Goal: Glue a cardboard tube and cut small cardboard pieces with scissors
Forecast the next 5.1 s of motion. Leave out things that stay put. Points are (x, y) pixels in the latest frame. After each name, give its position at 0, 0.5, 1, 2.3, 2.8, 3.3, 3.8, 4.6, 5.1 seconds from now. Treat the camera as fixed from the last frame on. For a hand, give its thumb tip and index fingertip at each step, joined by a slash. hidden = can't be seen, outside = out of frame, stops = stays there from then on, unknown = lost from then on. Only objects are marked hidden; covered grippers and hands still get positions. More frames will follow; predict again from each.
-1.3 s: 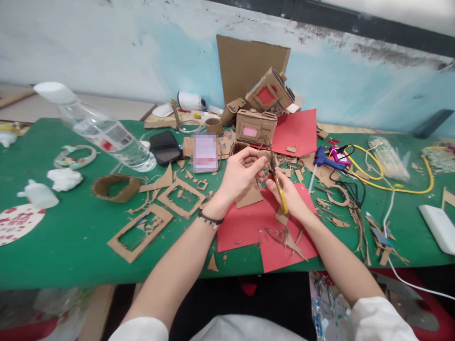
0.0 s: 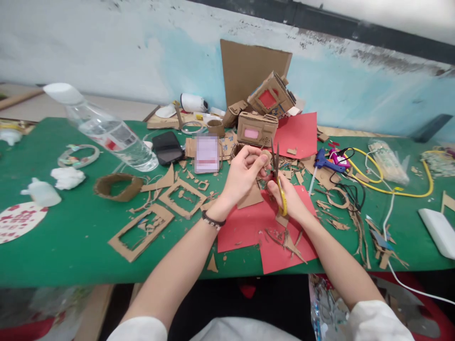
small cardboard piece: (267, 156) (268, 157) (267, 157) (267, 157) (268, 157) (272, 161) (271, 161) (262, 162) (261, 165)
left hand: (271, 154)/(262, 157) (271, 158)/(263, 161) (272, 159)/(264, 161) (267, 156)/(267, 155) (272, 158)/(265, 156) (277, 160)/(266, 166) (277, 160)/(267, 164) (270, 164)/(258, 166) (267, 168)/(259, 167)
right hand: (267, 180)/(266, 181) (265, 180)/(267, 184) (264, 181)/(268, 186) (266, 179)/(269, 190) (266, 181)/(267, 188) (265, 182)/(265, 183) (263, 183)/(264, 184) (260, 185)/(271, 194) (262, 185)/(268, 188)

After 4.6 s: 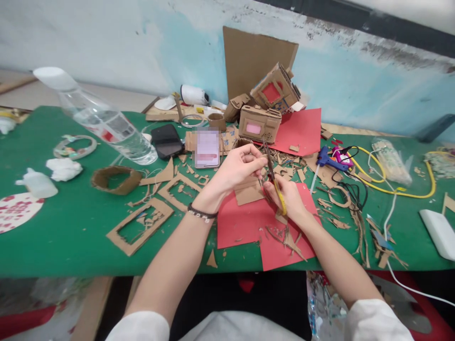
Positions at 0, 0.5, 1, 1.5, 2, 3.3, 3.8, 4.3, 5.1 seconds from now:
left hand: (274, 161)/(260, 162) (270, 164)/(262, 163) (272, 161)/(265, 162) (274, 155)/(265, 157) (276, 156)/(266, 160) (274, 160)/(270, 161) stops
right hand: (262, 181)/(272, 191) (264, 182)/(270, 184) (267, 180)/(271, 182) (268, 177)/(275, 187) (269, 179)/(270, 179) (270, 176)/(276, 176) stops

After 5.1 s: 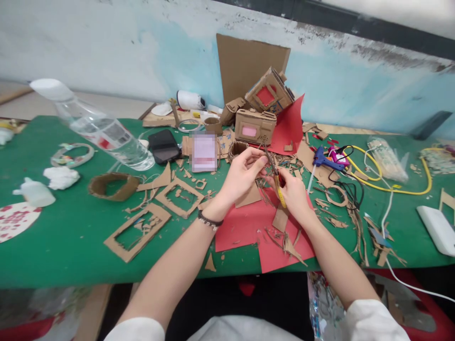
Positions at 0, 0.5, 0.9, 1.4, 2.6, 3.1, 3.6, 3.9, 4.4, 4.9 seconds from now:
left hand: (273, 157)/(265, 160) (269, 163)/(264, 165) (270, 167)/(265, 170) (271, 163)/(265, 167) (266, 161)/(262, 163) (267, 163)/(264, 165) (268, 164)/(263, 161) (267, 163)/(265, 164) (267, 163)/(259, 161) (266, 162)/(261, 160)

